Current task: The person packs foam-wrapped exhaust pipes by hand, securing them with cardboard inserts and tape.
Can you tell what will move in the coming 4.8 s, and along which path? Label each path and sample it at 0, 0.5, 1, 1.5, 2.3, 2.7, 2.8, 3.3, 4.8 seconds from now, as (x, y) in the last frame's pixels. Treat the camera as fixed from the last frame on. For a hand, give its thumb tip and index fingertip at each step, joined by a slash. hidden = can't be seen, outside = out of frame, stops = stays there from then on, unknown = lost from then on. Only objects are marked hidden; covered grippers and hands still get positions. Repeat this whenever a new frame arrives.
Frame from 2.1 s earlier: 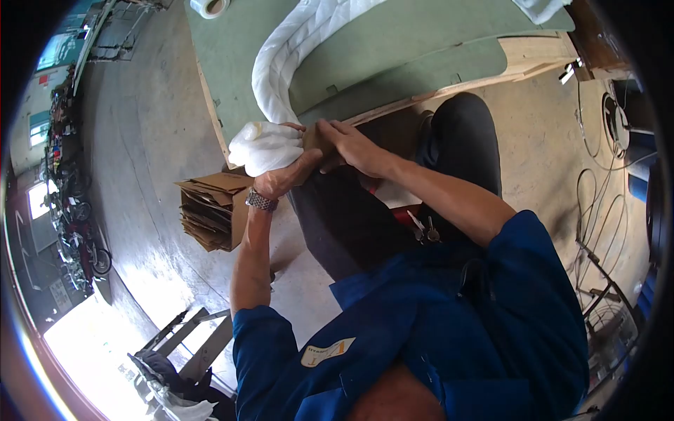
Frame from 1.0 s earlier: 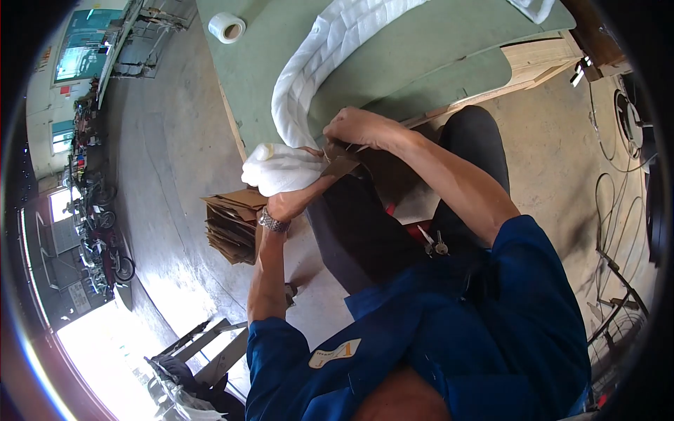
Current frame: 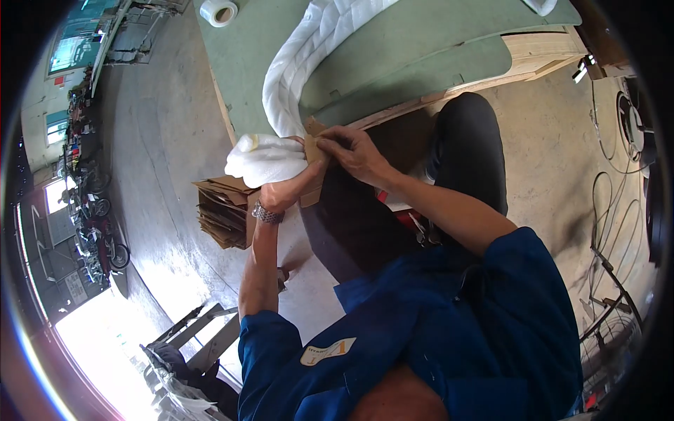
bundle of white foam-wrapped pipes: (333, 21) (322, 23) (311, 21) (278, 50) (264, 76) (250, 92) (249, 92) (242, 83) (323, 16)
brown cardboard piece: (314, 160) (302, 154) (299, 158) (299, 181) (284, 175) (279, 176) (278, 175) (265, 159) (310, 146)
left hand: (319, 166)/(303, 144) (308, 160)/(298, 136) (305, 166)/(299, 142) (304, 206)/(285, 155) (295, 191)/(274, 179) (319, 187)/(278, 187) (315, 180)/(276, 182) (299, 165)/(258, 167) (280, 121)/(267, 131)
right hand: (320, 146)/(318, 141) (307, 142)/(315, 146) (307, 191)/(300, 148) (301, 189)/(307, 143) (315, 179)/(294, 149) (312, 176)/(292, 151) (311, 175)/(291, 151) (291, 167)/(276, 143) (321, 133)/(307, 160)

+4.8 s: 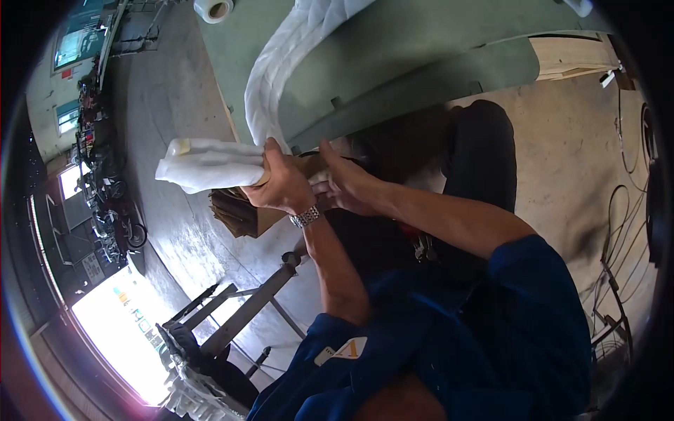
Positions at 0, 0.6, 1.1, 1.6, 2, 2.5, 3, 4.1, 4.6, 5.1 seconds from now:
bundle of white foam-wrapped pipes: (314, 17) (306, 18) (304, 23) (303, 30) (308, 28) (304, 35) (297, 31) (252, 80) (262, 55) (326, 2)
brown cardboard piece: (305, 165) (304, 156) (306, 158) (309, 163) (317, 161) (315, 152) (315, 154) (285, 180) hidden hidden
left hand: (272, 142)/(259, 151) (274, 146)/(263, 155) (279, 148)/(264, 158) (283, 153)/(265, 161) (295, 159)/(274, 163) (303, 160)/(284, 162) (307, 158)/(294, 160) (306, 165)/(292, 171) (284, 157)/(270, 163) (296, 152)/(284, 160)
right hand: (317, 150)/(305, 176) (302, 151)/(292, 166) (301, 152)/(287, 162) (296, 169)/(286, 171) (305, 163)/(291, 166) (307, 141)/(295, 157) (322, 128)/(293, 151) (270, 161)/(277, 160) (276, 132)/(265, 154) (303, 117)/(273, 147)

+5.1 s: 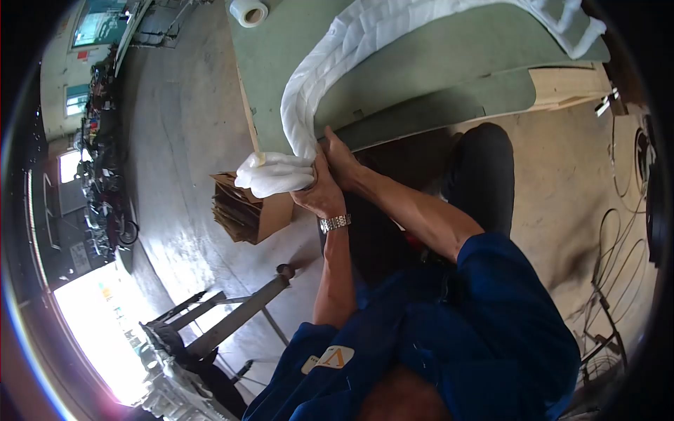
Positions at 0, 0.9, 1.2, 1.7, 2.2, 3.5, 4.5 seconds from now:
bundle of white foam-wrapped pipes: (363, 25) (366, 29) (368, 35) (365, 30) (326, 31) (325, 12) (314, 42)
roll of clear stretch film: (249, 12) (249, 12) (249, 12) (249, 12) (249, 12) (337, 42) (344, 72)
left hand: (320, 154)/(306, 161) (325, 152)/(310, 158) (321, 152)/(310, 158) (317, 155)/(305, 161) (297, 149)/(285, 153) stops
right hand: (327, 125)/(295, 150) (319, 150)/(311, 155) (325, 138)/(304, 154) (314, 135)/(293, 156) (296, 139)/(296, 156) (342, 34)/(333, 30) (347, 80)/(341, 68)

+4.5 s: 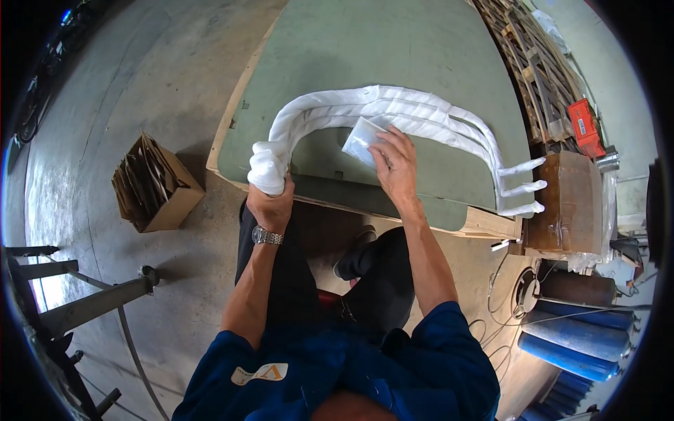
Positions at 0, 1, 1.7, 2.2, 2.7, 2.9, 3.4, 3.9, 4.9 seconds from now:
bundle of white foam-wrapped pipes: (369, 105) (355, 103) (359, 104) (349, 106) (305, 183) (307, 185) (302, 178) (308, 178) (407, 119)
brown cardboard piece: hidden hidden hidden hidden (269, 190) (271, 191) hidden hidden (286, 176)
roll of clear stretch film: (368, 142) (369, 145) (374, 161) (297, 144) (268, 152) (271, 151) (283, 137) (285, 146) (298, 225)
left hand: (286, 177)/(270, 172) (286, 174)/(275, 173) (288, 179)/(270, 173) (289, 190)/(265, 177) (292, 199)/(247, 172) (291, 200)/(255, 174) (290, 198)/(242, 172) (292, 202)/(264, 179) (293, 169)/(278, 168)
right hand: (372, 152)/(375, 140) (391, 111)/(373, 95) (358, 151)/(351, 133) (277, 115)/(270, 120) (233, 165)/(241, 165) (235, 163)/(244, 164) (244, 142)/(251, 153) (247, 151)/(256, 162) (305, 216)/(300, 197)

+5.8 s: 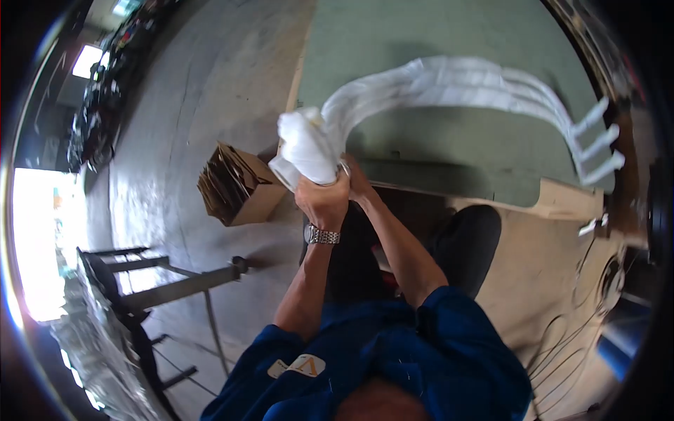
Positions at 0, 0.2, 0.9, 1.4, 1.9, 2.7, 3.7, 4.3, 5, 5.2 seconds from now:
bundle of white foam-wrapped pipes: (416, 82) (386, 96) (369, 96) (426, 87) (444, 95) (463, 100) (439, 93) (415, 97) (442, 96) (447, 98)
brown cardboard piece: (341, 171) (332, 181) (335, 183) (337, 184) (347, 180) (357, 172) (354, 191) (341, 201) (360, 199) (366, 202)
roll of clear stretch film: (289, 171) (298, 181) (301, 186) (326, 112) (406, 185) (346, 193) (286, 178) (287, 176) (322, 149) (332, 155)
left hand: (339, 166)/(323, 168) (342, 177)/(322, 173) (341, 177)/(323, 176) (342, 172)/(328, 171) (351, 173)/(341, 174) (354, 164)/(344, 166) (358, 189)/(317, 169) (358, 192)/(292, 177) (360, 192)/(324, 177) (361, 192)/(325, 176)
right hand: (334, 157)/(319, 156) (328, 191)/(324, 172) (275, 175)/(292, 151) (351, 100)/(348, 89) (428, 146)/(408, 143) (336, 201)/(331, 176) (335, 172)/(324, 166) (339, 168)/(316, 166) (352, 149)/(347, 135) (302, 157)/(307, 142)

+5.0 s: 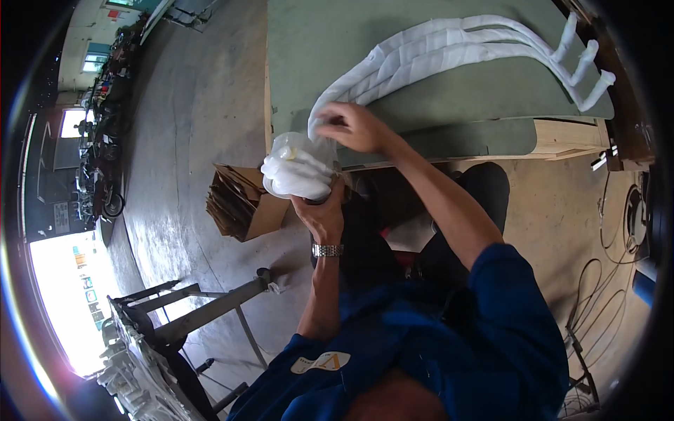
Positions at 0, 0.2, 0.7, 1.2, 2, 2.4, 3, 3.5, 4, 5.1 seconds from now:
bundle of white foam-wrapped pipes: (392, 61) (399, 61) (400, 50) (398, 58) (400, 64) (394, 55) (382, 56) (363, 72) (344, 71) (340, 83)
brown cardboard piece: (339, 185) (347, 187) (337, 175) (330, 174) (326, 185) (328, 184) (320, 177) (328, 194) (303, 194) (315, 191)
roll of clear stretch film: (295, 147) (309, 150) (329, 121) (368, 180) (284, 207) (274, 183) (281, 181) (276, 167) (297, 132) (355, 205)
left hand: (341, 178)/(305, 173) (343, 178)/(306, 172) (333, 165)/(312, 159) (323, 162)/(308, 159) (324, 160)/(311, 164) (334, 164)/(313, 164) (274, 184)/(266, 183) (261, 167)/(258, 150) (286, 124)/(292, 109) (339, 184)/(312, 160)
right hand: (323, 139)/(317, 127) (281, 159)/(284, 144) (360, 108)/(347, 99) (396, 144)/(375, 146) (304, 215)/(302, 185) (295, 186)/(291, 160) (299, 196)/(296, 167) (331, 186)/(327, 171) (321, 110)/(319, 101) (371, 213)/(364, 189)

